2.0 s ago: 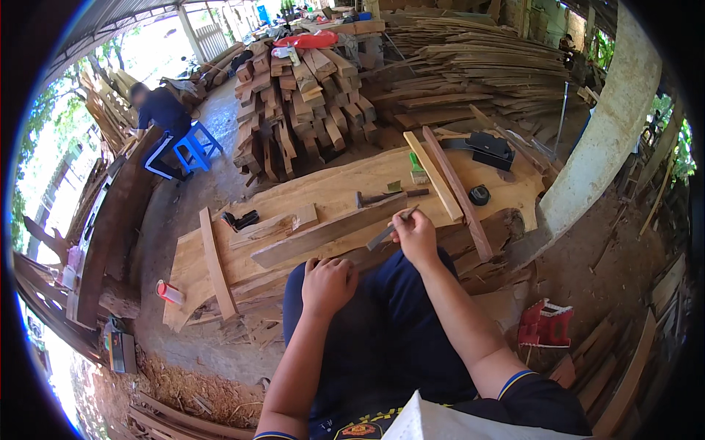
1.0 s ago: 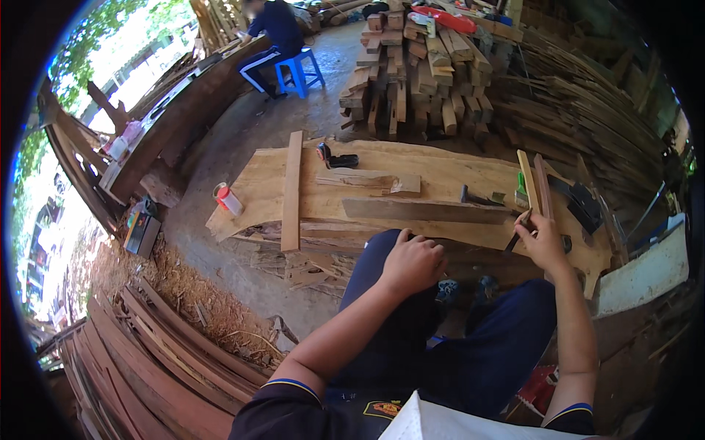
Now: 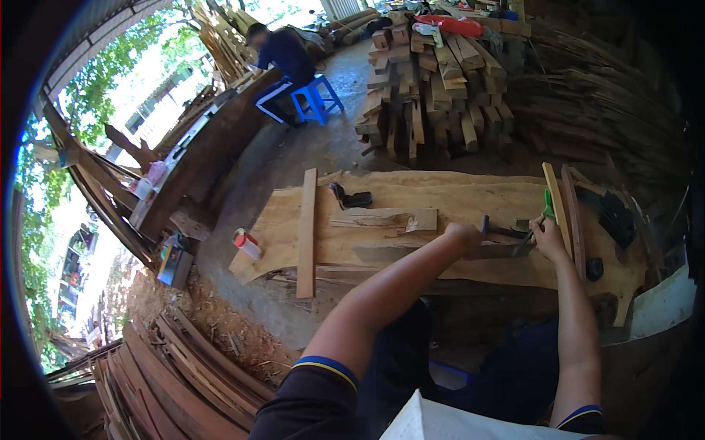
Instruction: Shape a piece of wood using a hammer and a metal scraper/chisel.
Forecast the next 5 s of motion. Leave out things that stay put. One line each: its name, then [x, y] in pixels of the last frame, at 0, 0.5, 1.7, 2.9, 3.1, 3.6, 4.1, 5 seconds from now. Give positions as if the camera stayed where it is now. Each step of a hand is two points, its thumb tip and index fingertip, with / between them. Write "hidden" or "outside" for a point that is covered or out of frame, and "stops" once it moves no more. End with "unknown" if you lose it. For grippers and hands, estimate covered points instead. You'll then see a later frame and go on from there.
flat metal chisel blade: [530, 235] [515, 223] [528, 249] [518, 246] [490, 244] [504, 244] [515, 244] [515, 244]
long brown wooden plank: [457, 252] [443, 248] [446, 252] [447, 254] [438, 253] stops
left hand: [468, 259]/[466, 248] [457, 245]/[459, 237] [437, 257]/[440, 248] [434, 258]/[435, 252] [426, 258]/[427, 251] stops
right hand: [530, 219]/[533, 230] [524, 205]/[525, 215] [530, 250]/[531, 253] [514, 248]/[513, 244] [496, 246]/[496, 242] [511, 246]/[511, 244] stops

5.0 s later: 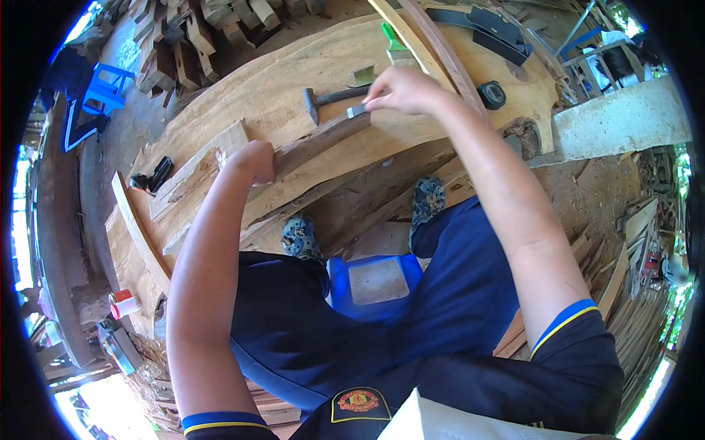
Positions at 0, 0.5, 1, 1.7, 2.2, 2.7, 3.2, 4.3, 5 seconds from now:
flat metal chisel blade: [365, 108] [380, 102] [342, 127] [360, 114] [332, 131] [335, 127] [341, 106] [354, 68] [350, 75]
dark-handled hammer: [342, 96] [342, 96] [342, 96] [342, 96] [342, 96] [342, 96] [344, 93] [431, 40] [457, 89]
long brown wooden plank: [274, 165] [277, 166] [272, 169] [274, 167] [273, 170] [290, 169] stops
left hand: [265, 176]/[264, 169] [262, 178]/[262, 170] [259, 180]/[260, 174] [262, 179]/[264, 172] [266, 178]/[269, 169] [333, 137]/[332, 124] [321, 126]/[318, 119] [351, 99]/[348, 87] [357, 95]/[355, 90]
right hand: [366, 112]/[368, 106] [383, 105]/[385, 100] [353, 125]/[355, 116] [359, 117]/[376, 110] [338, 130]/[356, 121] [347, 123]/[346, 119] [363, 89]/[355, 83] [429, 62]/[440, 57] [396, 78]/[407, 97]

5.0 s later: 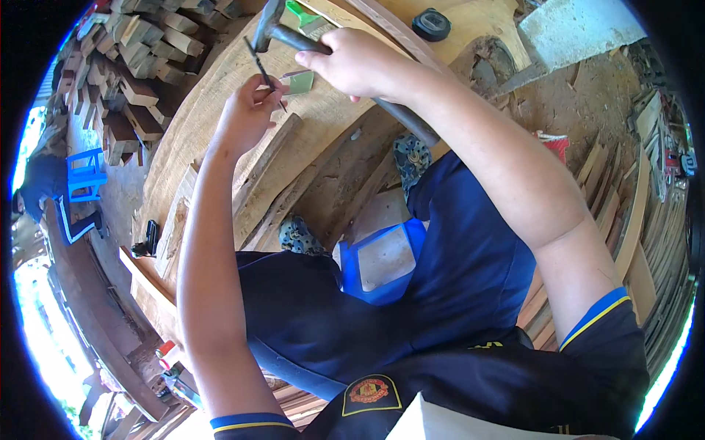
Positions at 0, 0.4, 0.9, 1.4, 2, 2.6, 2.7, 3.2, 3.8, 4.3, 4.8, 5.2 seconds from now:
flat metal chisel blade: [264, 74] [269, 84] [305, 132] [277, 125] [303, 111] [288, 118] [277, 121] [206, 155] [172, 174] [150, 182] [234, 109] [270, 101]
dark-handled hammer: [325, 55] [342, 53] [339, 48] [348, 53] [306, 78] [311, 75] [302, 76] [252, 164] [220, 164] [196, 168] [250, 82] [281, 78]
long brown wooden plank: [245, 195] [245, 195] [248, 195] [258, 216] [259, 231] [260, 227] [260, 231] [231, 220] [198, 221] [180, 215] [212, 164] [254, 156]
left hand: [280, 90]/[279, 85] [278, 106]/[278, 109] [299, 179]/[281, 143] [288, 179]/[263, 152] [300, 161]/[287, 148] [291, 161]/[275, 153] [285, 166]/[268, 159] [240, 210]/[223, 208] [198, 246]/[178, 255] [172, 252]/[155, 264] [240, 163]/[219, 164] [278, 145]/[256, 144]
right hand: [300, 59]/[326, 71] [315, 58]/[338, 66] [305, 57]/[332, 66] [313, 55]/[338, 65] [303, 73]/[328, 70] [305, 72]/[332, 76] [297, 72]/[323, 76] [222, 114]/[265, 122] [192, 131]/[226, 110] [186, 122]/[215, 103] [273, 84]/[288, 82] [291, 100]/[298, 94]

